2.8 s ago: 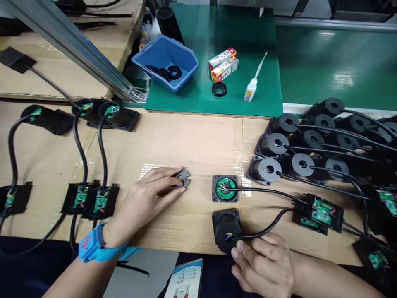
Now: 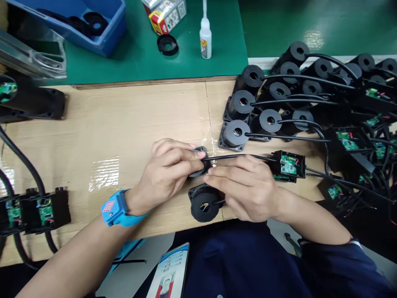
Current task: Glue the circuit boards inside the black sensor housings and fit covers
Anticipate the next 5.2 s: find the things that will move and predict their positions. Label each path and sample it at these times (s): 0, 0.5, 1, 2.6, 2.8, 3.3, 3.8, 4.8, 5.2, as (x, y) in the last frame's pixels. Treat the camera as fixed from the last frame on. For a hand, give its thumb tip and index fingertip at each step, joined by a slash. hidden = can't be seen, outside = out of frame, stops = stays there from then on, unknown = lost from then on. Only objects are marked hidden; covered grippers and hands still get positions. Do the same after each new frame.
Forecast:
black sensor housing with cabled box: (205, 203) (204, 202) (205, 202) (217, 177) (203, 197) (204, 201) (203, 202) (207, 198) (209, 199)
right hand: (229, 193)/(210, 180) (225, 234)/(217, 213) (221, 219)/(220, 218) (300, 138)/(272, 141) (223, 120)/(233, 127) (228, 82)/(218, 99) (215, 211)/(218, 212) (220, 221)/(220, 218) (243, 239)/(231, 239)

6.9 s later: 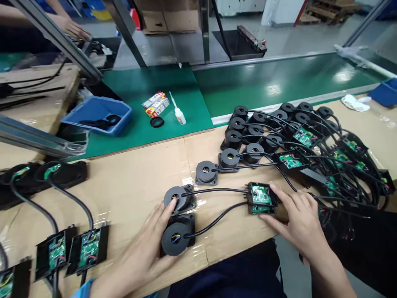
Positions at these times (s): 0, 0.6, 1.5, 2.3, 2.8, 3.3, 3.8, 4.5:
black slotted ring cover: (175, 199) (182, 195) (178, 196) (178, 196) (178, 196) hidden hidden (205, 141)
black sensor housing with cabled box: (180, 199) (185, 198) (182, 197) (182, 197) (182, 197) hidden hidden (204, 145)
black sensor housing with cabled box: (177, 236) (178, 231) (183, 229) (183, 229) (183, 229) hidden hidden (197, 164)
black sensor housing with cabled box: (25, 178) (25, 178) (25, 178) (38, 200) hidden hidden hidden (64, 215)
black sensor housing with cabled box: (62, 174) (62, 174) (62, 174) (40, 198) hidden hidden hidden hidden
left hand: (177, 241)/(173, 203) (171, 236)/(180, 202) outside/(34, 282) (97, 162)/(95, 156) unknown
right hand: (263, 212)/(272, 186) (273, 228)/(278, 205) outside outside (219, 171)/(230, 182) (227, 176)/(232, 188) (263, 264)/(267, 225) (256, 218)/(257, 199)

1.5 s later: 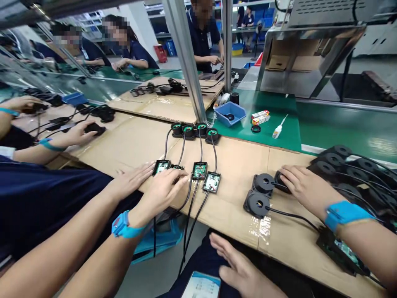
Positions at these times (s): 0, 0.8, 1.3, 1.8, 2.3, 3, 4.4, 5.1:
black slotted ring cover: (265, 181) (265, 181) (265, 181) hidden hidden (292, 158) (289, 156) (289, 156)
black sensor housing with cabled box: (263, 185) (263, 185) (263, 185) hidden hidden (288, 160) stops
black sensor housing with cabled box: (257, 204) (257, 204) (257, 204) hidden hidden (277, 171) stops
black sensor housing with cabled box: (201, 130) (202, 143) hidden hidden hidden (209, 155) (209, 155) hidden
black sensor housing with cabled box: (212, 137) (215, 142) hidden hidden hidden (270, 163) stops
left hand: (187, 177)/(187, 176) (216, 138)/(215, 134) unknown
right hand: (215, 274)/(210, 237) (222, 247)/(209, 236) (298, 185)/(314, 196) (305, 193)/(315, 201) (322, 283)/(339, 257) (322, 247)/(328, 232) (361, 256)/(355, 245) (273, 131)/(275, 130)

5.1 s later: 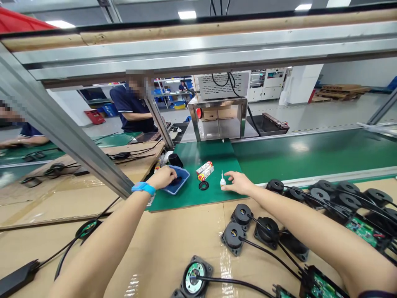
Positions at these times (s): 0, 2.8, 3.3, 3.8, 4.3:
white glue bottle with long nozzle: (223, 183) hidden hidden outside outside

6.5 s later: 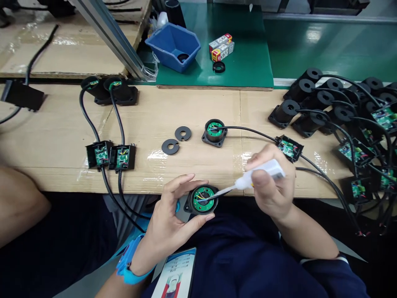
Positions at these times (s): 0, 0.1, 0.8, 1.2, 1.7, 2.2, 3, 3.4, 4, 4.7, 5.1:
black sensor housing with cabled box: (202, 201) (203, 202) (208, 201) (205, 185) (199, 164) stops
black sensor housing with cabled box: (215, 132) (215, 132) (215, 132) (215, 132) (214, 135) (208, 137) (209, 138) (212, 135) (217, 139) (217, 136) (217, 133)
white glue bottle with long nozzle: (261, 174) (248, 173) (238, 172) (260, 152) (288, 115) (270, 105) (258, 119) (277, 108) (250, 114) (265, 104) (253, 84)
left hand: (208, 211)/(192, 176) (209, 211)/(193, 174) (212, 212)/(195, 170) (209, 196)/(194, 156) (217, 142)/(213, 119) (216, 136)/(221, 111) (216, 140)/(224, 114) (220, 141)/(222, 120) (222, 146)/(225, 125) (221, 143)/(224, 124) (181, 110)/(182, 101)
right hand: (253, 175)/(249, 175) (232, 174)/(239, 175) (214, 180)/(232, 178) (254, 140)/(253, 153) (297, 92)/(282, 118) (260, 92)/(263, 108) (234, 111)/(249, 115) (256, 103)/(262, 106) (233, 104)/(244, 113) (258, 88)/(259, 106) (253, 78)/(248, 75)

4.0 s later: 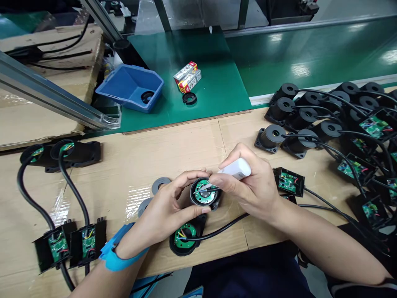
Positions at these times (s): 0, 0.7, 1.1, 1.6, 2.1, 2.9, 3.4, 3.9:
black sensor housing with cabled box: (203, 193) (202, 186) (202, 182) stops
white glue bottle with long nozzle: (234, 171) (249, 154) (230, 122) (211, 93) (202, 98) stops
black slotted ring cover: (145, 207) (145, 207) (145, 207) (151, 208) (167, 228) (167, 266) (185, 241) (190, 241)
left hand: (210, 208)/(208, 177) (208, 198)/(207, 171) (143, 193)/(146, 171) (153, 216)/(152, 198) (159, 269)/(159, 221) (168, 289)/(161, 252) (189, 267)/(194, 228) (191, 270)/(194, 229)
right hand: (207, 181)/(226, 177) (236, 148)/(243, 157) (228, 120)/(222, 113) (203, 95)/(207, 86) (216, 230)/(215, 214) (220, 225)/(221, 225) (222, 226)/(221, 225) (195, 267)/(192, 248)

